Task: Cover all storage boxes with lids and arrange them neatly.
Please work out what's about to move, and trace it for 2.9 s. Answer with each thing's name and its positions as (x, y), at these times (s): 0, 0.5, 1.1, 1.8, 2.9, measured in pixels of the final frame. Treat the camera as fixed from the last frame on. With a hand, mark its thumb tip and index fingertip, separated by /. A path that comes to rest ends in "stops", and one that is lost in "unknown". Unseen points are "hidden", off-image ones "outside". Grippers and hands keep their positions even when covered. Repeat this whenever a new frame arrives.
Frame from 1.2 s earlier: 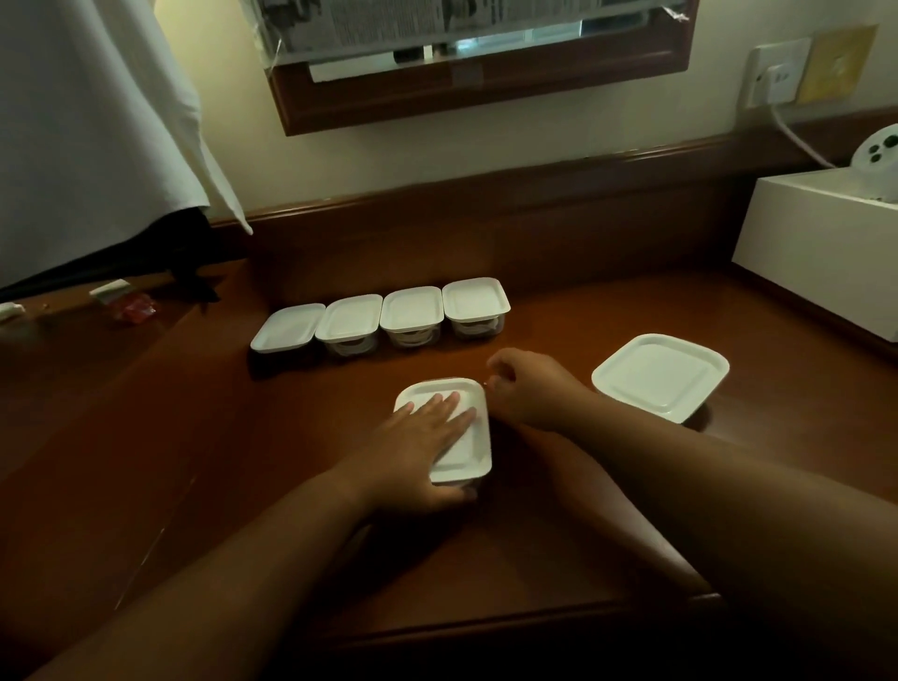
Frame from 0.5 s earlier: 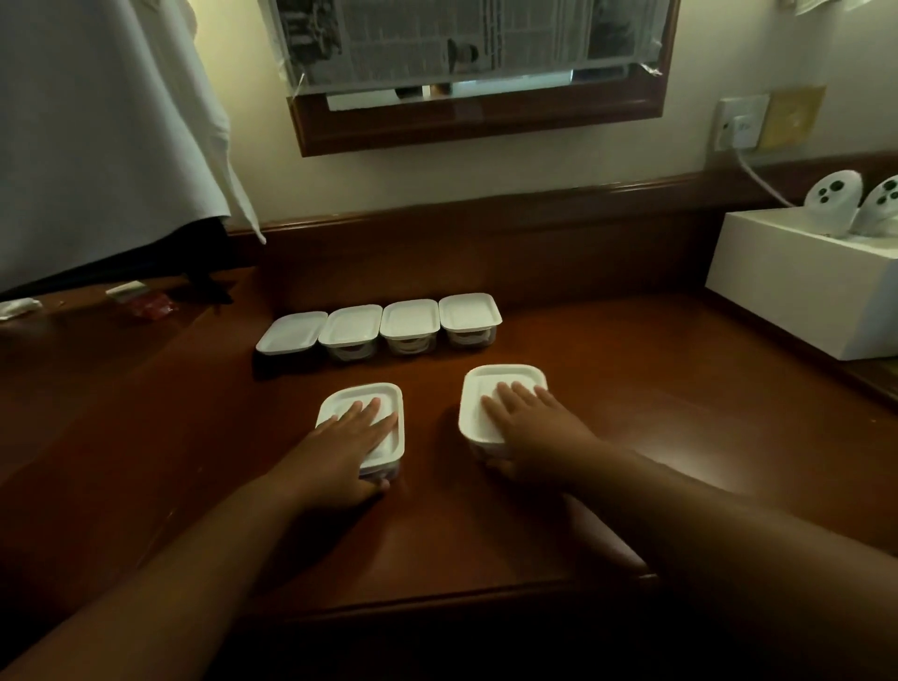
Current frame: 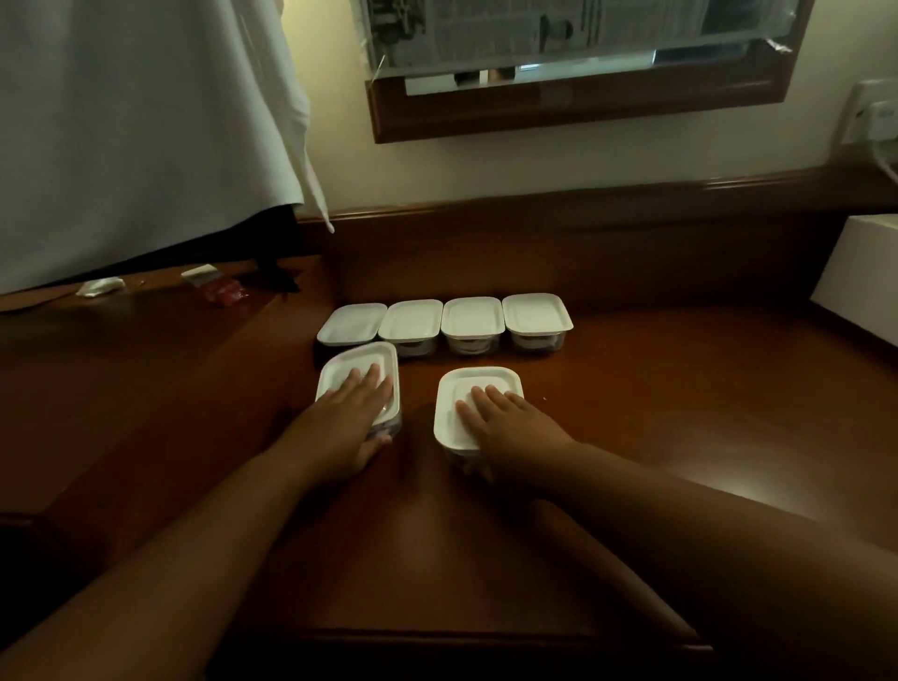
clear storage box with white lid: (359, 388) (351, 306) stops
clear storage box with white lid: (478, 410) (432, 378) (431, 379) (410, 303) (409, 301)
left hand: (393, 431)/(388, 369) (367, 332)/(373, 296) (390, 346)/(396, 339) (403, 413)/(386, 374) (406, 413)/(389, 374)
right hand: (470, 463)/(455, 394) (420, 429)/(410, 369) (418, 429)/(411, 370) (397, 336)/(402, 303) (538, 350)/(533, 326)

